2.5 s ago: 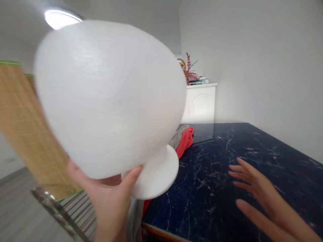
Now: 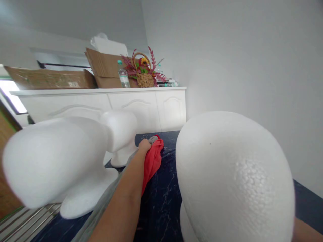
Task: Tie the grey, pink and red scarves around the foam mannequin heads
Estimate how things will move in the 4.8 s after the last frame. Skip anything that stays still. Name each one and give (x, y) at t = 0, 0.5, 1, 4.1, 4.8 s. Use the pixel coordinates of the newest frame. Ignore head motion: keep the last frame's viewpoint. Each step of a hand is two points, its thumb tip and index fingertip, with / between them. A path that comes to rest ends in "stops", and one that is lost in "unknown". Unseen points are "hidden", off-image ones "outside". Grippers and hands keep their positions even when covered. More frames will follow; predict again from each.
white foam mannequin head: (233, 185) (233, 185) (233, 185) (206, 150) (226, 197)
grey scarf: (108, 196) (136, 168) (104, 205) outside outside
left hand: (155, 139)/(153, 138) (150, 129)/(146, 128) (117, 98)/(116, 97) outside outside

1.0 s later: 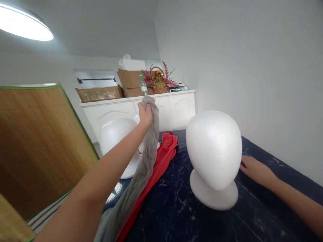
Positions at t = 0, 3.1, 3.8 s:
white foam mannequin head: (214, 158) (207, 137) (204, 142)
grey scarf: (141, 171) (194, 219) (195, 217)
left hand: (147, 104)/(147, 104) (207, 182)/(213, 186) (200, 179)/(206, 180)

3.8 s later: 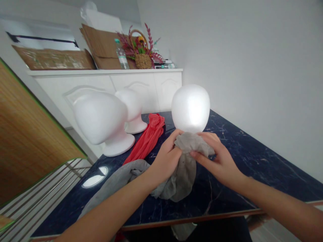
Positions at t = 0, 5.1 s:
grey scarf: (181, 171) (204, 167)
right hand: (198, 150)/(195, 140) (188, 152)/(189, 152)

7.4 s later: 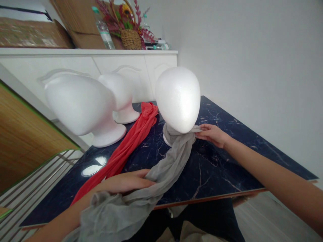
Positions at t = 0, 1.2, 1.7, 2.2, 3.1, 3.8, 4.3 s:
white foam mannequin head: (178, 106) (178, 106) (179, 104) (218, 72) (213, 83) stops
grey scarf: (164, 171) (190, 151) (188, 167) (213, 143) (221, 133) (231, 113) (214, 105)
left hand: (157, 190)/(163, 184) (190, 178)/(190, 180) (180, 136)/(170, 113) (205, 106)/(200, 87) (209, 106)/(200, 94) (207, 105)/(199, 94) (205, 104)/(199, 98)
right hand: (195, 135)/(198, 130) (191, 132)/(190, 133) unknown

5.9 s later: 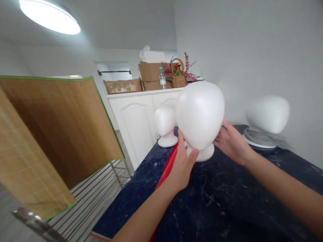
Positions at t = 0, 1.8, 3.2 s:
white foam mannequin head: (200, 120) (251, 137) (251, 137)
pink scarf: (167, 171) (179, 152) (171, 188)
left hand: (196, 149)/(180, 129) (185, 116)/(183, 113) unknown
right hand: (220, 119)/(206, 119) (265, 159)/(264, 157) (224, 141)/(220, 153)

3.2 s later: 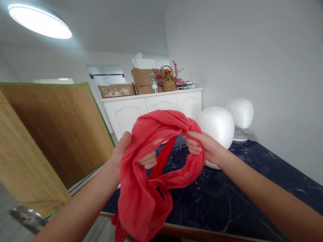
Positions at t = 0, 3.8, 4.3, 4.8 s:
pink scarf: (149, 158) (209, 164) (208, 163) (212, 165)
left hand: (127, 137)/(139, 160) (210, 158)/(210, 156) (212, 156)/(215, 154) (213, 163)/(217, 159)
right hand: (186, 131)/(185, 139) (215, 160)/(212, 154) (213, 155)/(213, 155) (215, 164)/(215, 160)

